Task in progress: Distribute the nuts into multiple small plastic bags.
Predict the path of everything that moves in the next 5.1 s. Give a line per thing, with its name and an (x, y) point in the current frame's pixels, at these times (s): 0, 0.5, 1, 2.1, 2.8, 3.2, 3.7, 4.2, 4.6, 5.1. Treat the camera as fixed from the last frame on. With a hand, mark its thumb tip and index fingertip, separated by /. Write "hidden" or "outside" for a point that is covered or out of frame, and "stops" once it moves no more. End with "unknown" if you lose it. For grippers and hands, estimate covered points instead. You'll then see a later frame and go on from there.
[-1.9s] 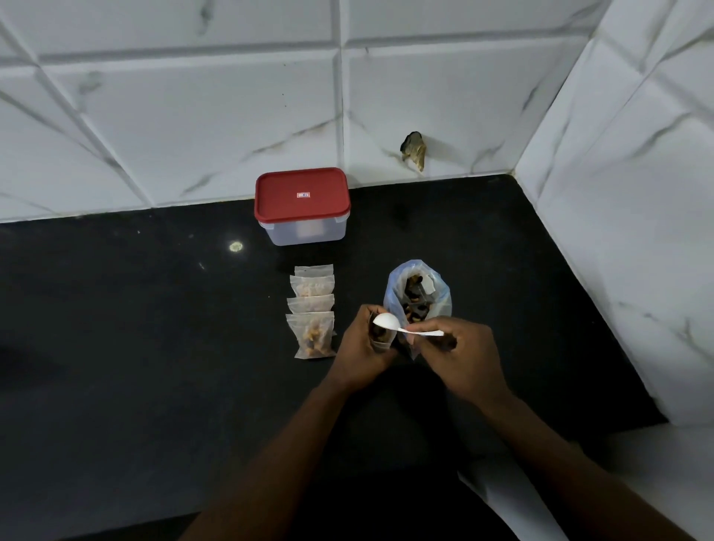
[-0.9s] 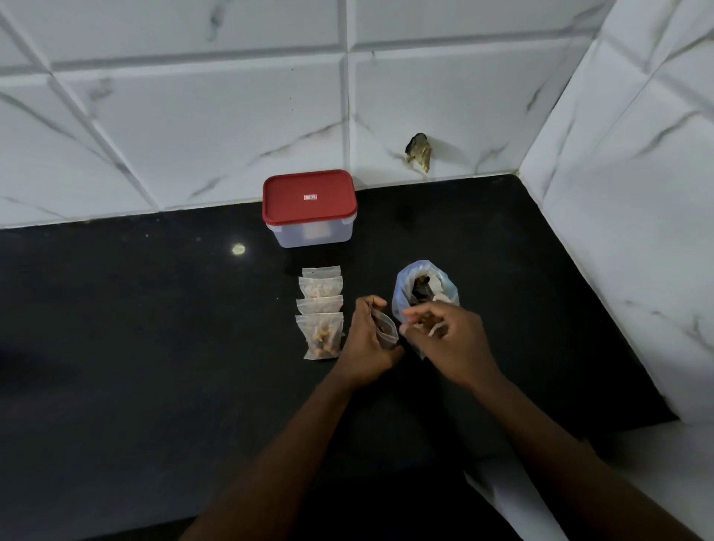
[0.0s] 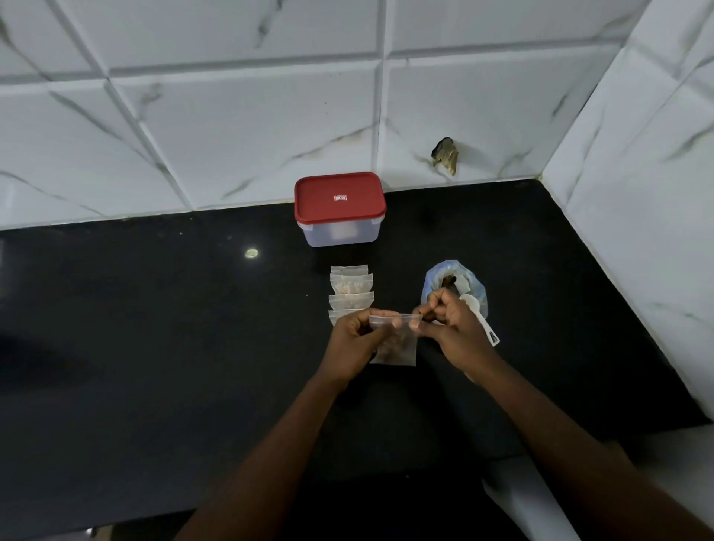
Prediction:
small clear bag of nuts: (395, 342) (372, 354) (358, 352) (356, 346) (360, 336) stops
white plastic measuring spoon: (480, 317) (480, 317) (480, 317) (480, 317) (479, 315) (482, 313) (490, 304) (483, 302) (485, 293) (482, 288)
left hand: (392, 323)/(395, 319) (372, 335)/(374, 335) (342, 340)/(345, 341) (346, 321)/(344, 305) (443, 310)/(446, 307) (454, 300)/(456, 298) (472, 293)/(469, 291) (464, 294)/(461, 296) (464, 295)/(457, 294) (454, 291)/(452, 286)
right hand: (411, 324)/(421, 311) (392, 337)/(396, 315) (376, 334)/(389, 322) (390, 313)/(391, 304) (480, 324)/(491, 320) (483, 325)/(486, 319) (489, 317)/(491, 309) (491, 314)/(488, 307) (494, 308)/(493, 299) (488, 302)/(488, 295)

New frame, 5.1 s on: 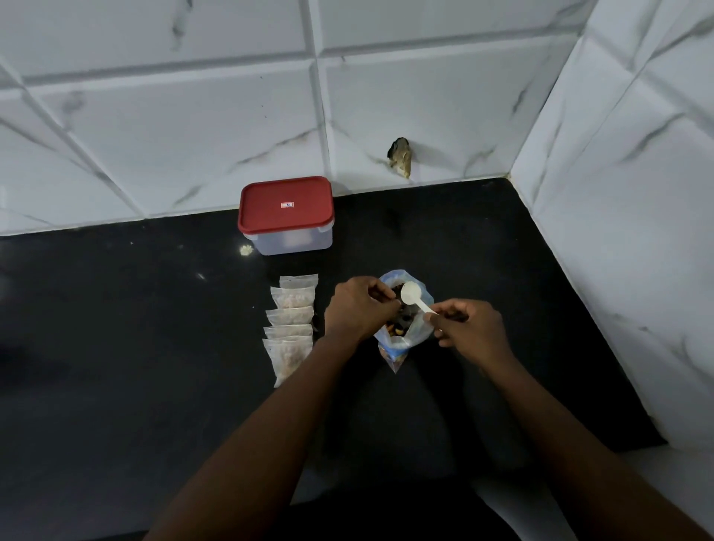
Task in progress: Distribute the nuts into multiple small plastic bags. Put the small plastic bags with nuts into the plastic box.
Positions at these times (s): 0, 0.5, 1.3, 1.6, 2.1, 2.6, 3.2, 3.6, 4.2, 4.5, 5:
white plastic measuring spoon: (421, 302) (383, 288) (363, 213) (360, 213) (357, 213) (358, 219) stops
large blue-zip bag of nuts: (405, 316) (405, 316) (405, 316) (405, 316) (405, 316) (405, 316) (400, 318) (394, 322) (396, 318) (403, 311) (397, 303)
left hand: (395, 304)/(393, 300) (368, 274)/(373, 270) (343, 250)/(348, 240) (347, 248)/(352, 240) (349, 250)/(352, 243) (370, 286)/(371, 281) (380, 313)/(377, 309) (351, 305)/(350, 299) (373, 272)/(362, 309) (371, 297)/(372, 303) (356, 297)/(358, 292)
right hand: (428, 317)/(428, 309) (402, 300)/(392, 301) (367, 229)/(372, 231) (360, 227)/(370, 229) (354, 225)/(370, 228) (415, 282)/(424, 280) (422, 296)/(416, 301) (434, 311)/(444, 309) (418, 290)/(415, 287) (417, 291)/(417, 293) (434, 295)/(430, 289)

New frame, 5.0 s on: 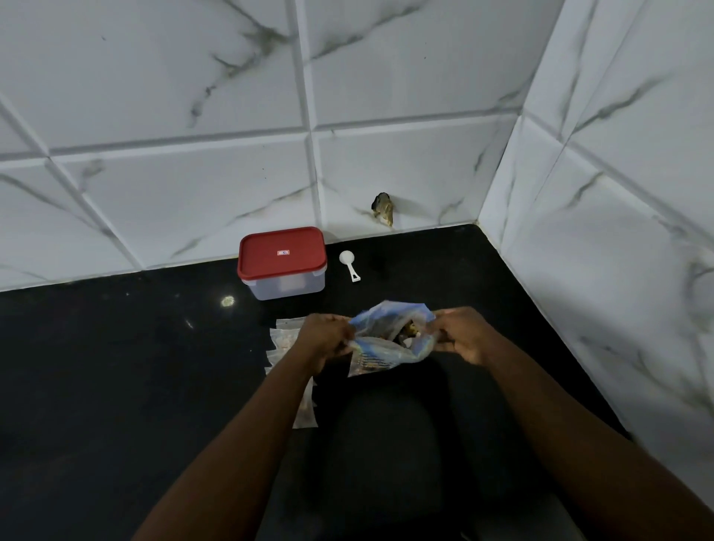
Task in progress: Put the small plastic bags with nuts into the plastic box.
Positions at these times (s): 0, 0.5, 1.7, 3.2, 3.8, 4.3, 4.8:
large blue-zip bag of nuts: (390, 337) (384, 332) (379, 314) (392, 323) (383, 317) stops
left hand: (352, 333)/(354, 328) (344, 318)/(340, 323) (340, 305)/(342, 305) (392, 310)/(375, 277) (396, 271)/(393, 285) (407, 275)/(398, 280) (352, 282)/(357, 265)
right hand: (423, 328)/(419, 322) (422, 318)/(415, 328) (419, 301)/(411, 304) (414, 297)/(416, 293) (405, 332)/(405, 320) (418, 343)/(422, 337) (410, 303)/(404, 281)

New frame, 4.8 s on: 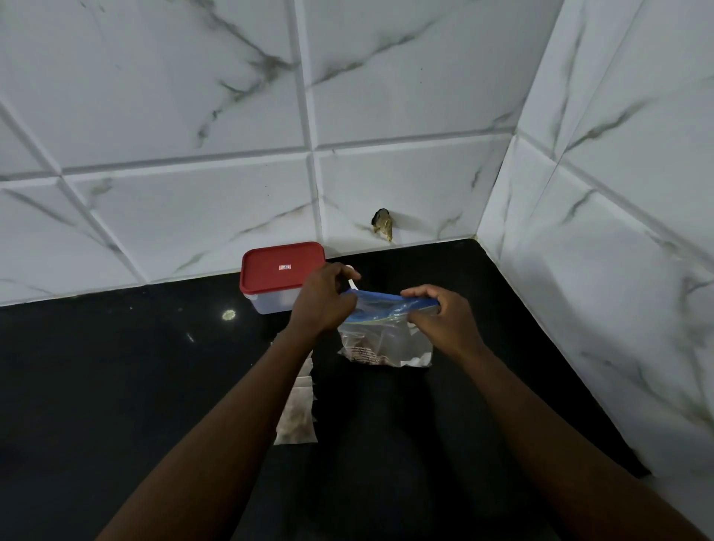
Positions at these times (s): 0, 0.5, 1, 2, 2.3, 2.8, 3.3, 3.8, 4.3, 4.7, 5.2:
large blue-zip bag of nuts: (386, 330) (380, 343) (391, 329) (420, 319) (418, 316) (402, 336) (402, 342) (404, 341) (400, 337) (401, 353) (401, 405)
left hand: (352, 296)/(357, 280) (344, 315)/(340, 296) (355, 323)/(358, 311) (359, 335)/(359, 333) (355, 344)/(358, 336) (364, 340)/(366, 324) (367, 323)/(362, 324) (357, 317)/(362, 322) (355, 310)/(359, 319) (355, 335)/(352, 339) (351, 397)/(350, 397)
right hand: (409, 317)/(403, 296) (347, 324)/(354, 297) (369, 289)/(369, 282) (395, 256)/(397, 257) (395, 255)/(396, 252) (371, 302)/(370, 278) (437, 350)/(433, 325) (447, 318)/(446, 313) (443, 311)/(440, 307) (441, 332)/(438, 323) (441, 402)/(439, 394)

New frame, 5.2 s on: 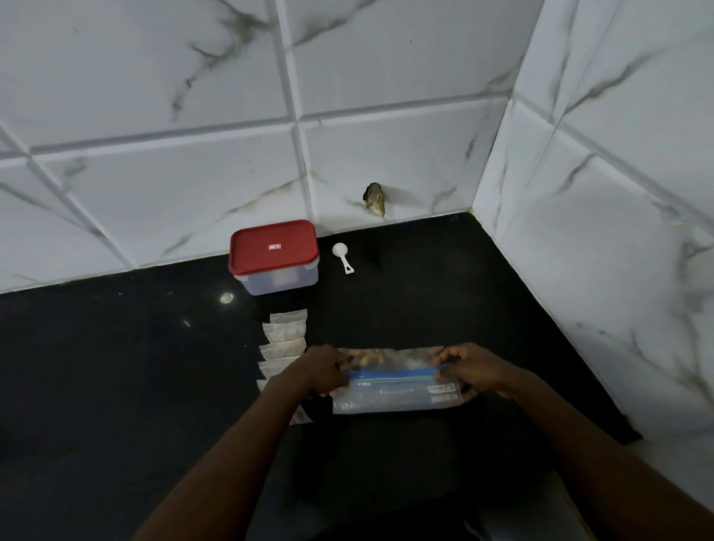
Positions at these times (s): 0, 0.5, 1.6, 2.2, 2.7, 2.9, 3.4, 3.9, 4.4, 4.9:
large blue-zip bag of nuts: (396, 380) (401, 368) (391, 343) (392, 350) (394, 348) (392, 345) (392, 341) (391, 337) (390, 333) (388, 329)
left hand: (346, 375)/(345, 375) (350, 366)/(350, 357) (363, 388)/(366, 382) (374, 387)/(371, 367) (375, 397)/(376, 381) (370, 384)/(372, 371) (376, 379)/(380, 360) (373, 360)/(375, 346) (366, 349)/(367, 325) (363, 351)/(368, 338)
right hand: (436, 377)/(434, 369) (435, 362)/(429, 354) (431, 383)/(423, 376) (435, 384)/(428, 385) (434, 392)/(427, 380) (431, 378)/(426, 377) (420, 366)/(416, 365) (417, 356)/(412, 348) (417, 344)/(418, 341) (417, 347)/(413, 341)

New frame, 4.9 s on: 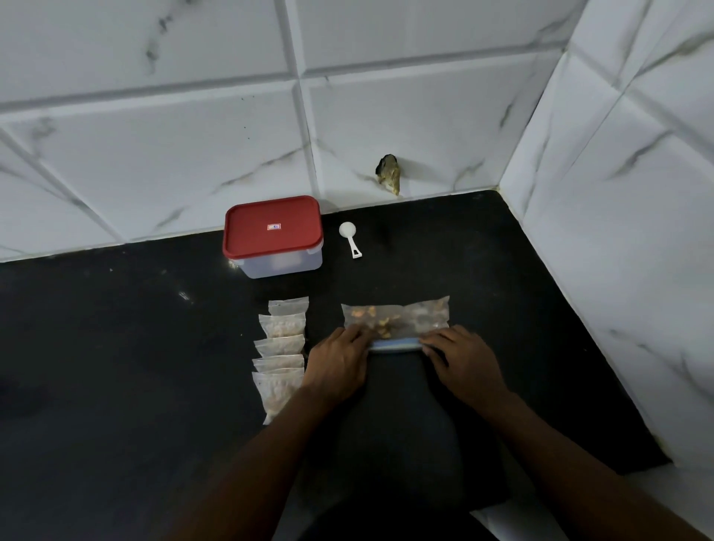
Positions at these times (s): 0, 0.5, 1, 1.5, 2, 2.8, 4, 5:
large blue-zip bag of nuts: (396, 326) (396, 319) (396, 311) (395, 325) (392, 333) (394, 333) (472, 317) (472, 323)
left hand: (368, 350)/(374, 333) (368, 334)/(370, 313) (366, 322)/(370, 299) (369, 329)/(364, 307) (366, 336)/(367, 316) (377, 354)/(381, 309) (452, 312)/(462, 300) (437, 343)/(451, 304)
right hand: (428, 347)/(424, 340) (429, 329)/(425, 320) (428, 322)/(425, 318) (428, 314)/(425, 314) (417, 335)/(417, 323) (406, 348)/(397, 312) (485, 349)/(482, 330) (432, 352)/(463, 336)

